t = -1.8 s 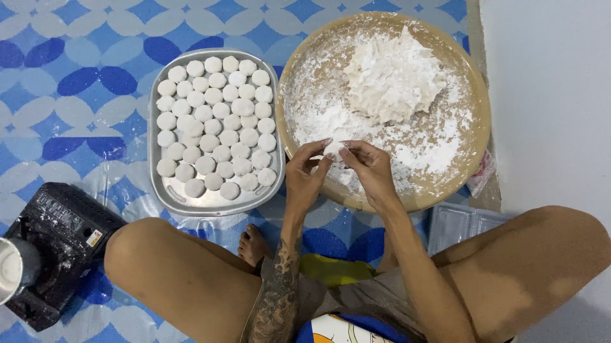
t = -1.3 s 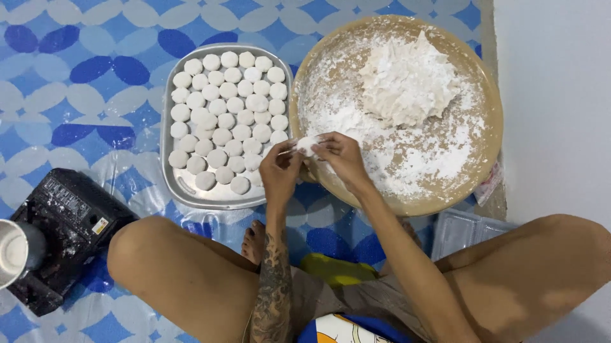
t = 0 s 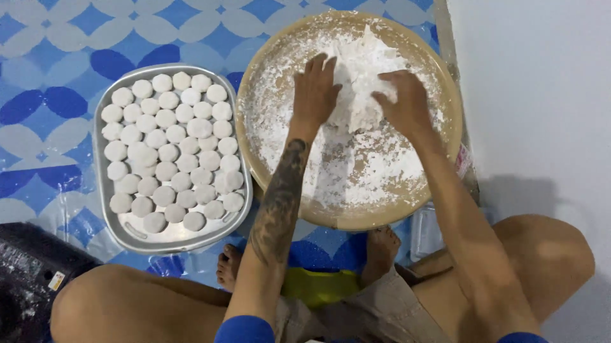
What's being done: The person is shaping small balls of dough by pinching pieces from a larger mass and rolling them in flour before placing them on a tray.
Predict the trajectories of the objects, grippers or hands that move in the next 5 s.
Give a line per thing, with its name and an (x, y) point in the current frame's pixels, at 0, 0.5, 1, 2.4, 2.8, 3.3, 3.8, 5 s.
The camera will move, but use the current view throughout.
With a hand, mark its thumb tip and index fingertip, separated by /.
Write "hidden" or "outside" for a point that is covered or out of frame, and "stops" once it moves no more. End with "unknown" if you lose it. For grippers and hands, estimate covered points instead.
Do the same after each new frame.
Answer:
small white dough piece: hidden hidden hidden hidden (391, 116) (404, 115) (396, 120) (328, 167)
left hand: (339, 86)/(334, 58) (355, 97)/(355, 66) (342, 96)/(348, 83) (344, 93)/(347, 90) (346, 97)/(350, 95) (348, 95)/(349, 97) (346, 97)/(350, 95) (286, 185)/(289, 167)
right hand: (373, 94)/(378, 78) (366, 106)/(378, 78) (371, 105)/(374, 83) (385, 115)/(383, 106) (384, 126)/(384, 112) (402, 129)/(395, 102) (392, 135)/(393, 116) (329, 175)/(329, 166)

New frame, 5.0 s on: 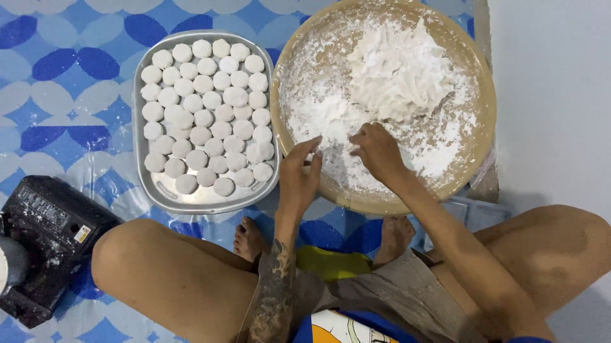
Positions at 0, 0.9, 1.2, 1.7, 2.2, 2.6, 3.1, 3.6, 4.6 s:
small white dough piece: (352, 146) (346, 132) (345, 132) (342, 133) (337, 134) (346, 131) stops
right hand: (352, 153)/(354, 145) (345, 140)/(347, 129) (336, 139)/(343, 130) (341, 136)/(340, 128) (329, 130)/(340, 127) (338, 134)/(346, 131) (339, 140)/(342, 132) (341, 135)/(340, 127) (341, 134)/(342, 126)

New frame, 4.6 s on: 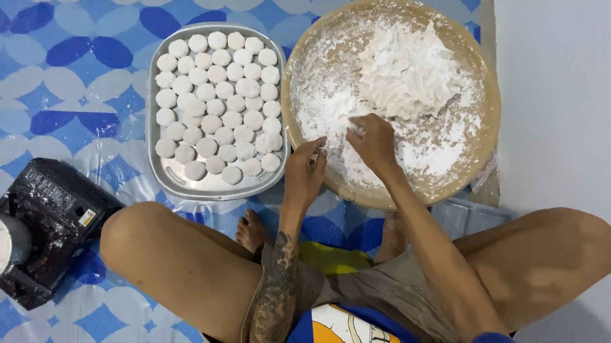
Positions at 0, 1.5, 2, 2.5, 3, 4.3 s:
small white dough piece: (354, 128) (357, 136) (354, 144) stops
left hand: (324, 152)/(325, 136) (328, 151)/(332, 138) (348, 151)/(351, 132) (350, 154)/(350, 145) (347, 150)/(343, 138) (349, 149)/(348, 139)
right hand: (350, 130)/(351, 122) (355, 135)/(359, 142) (349, 156)/(363, 135) (358, 149)/(365, 143) (354, 152)/(360, 144) (356, 147)/(364, 140)

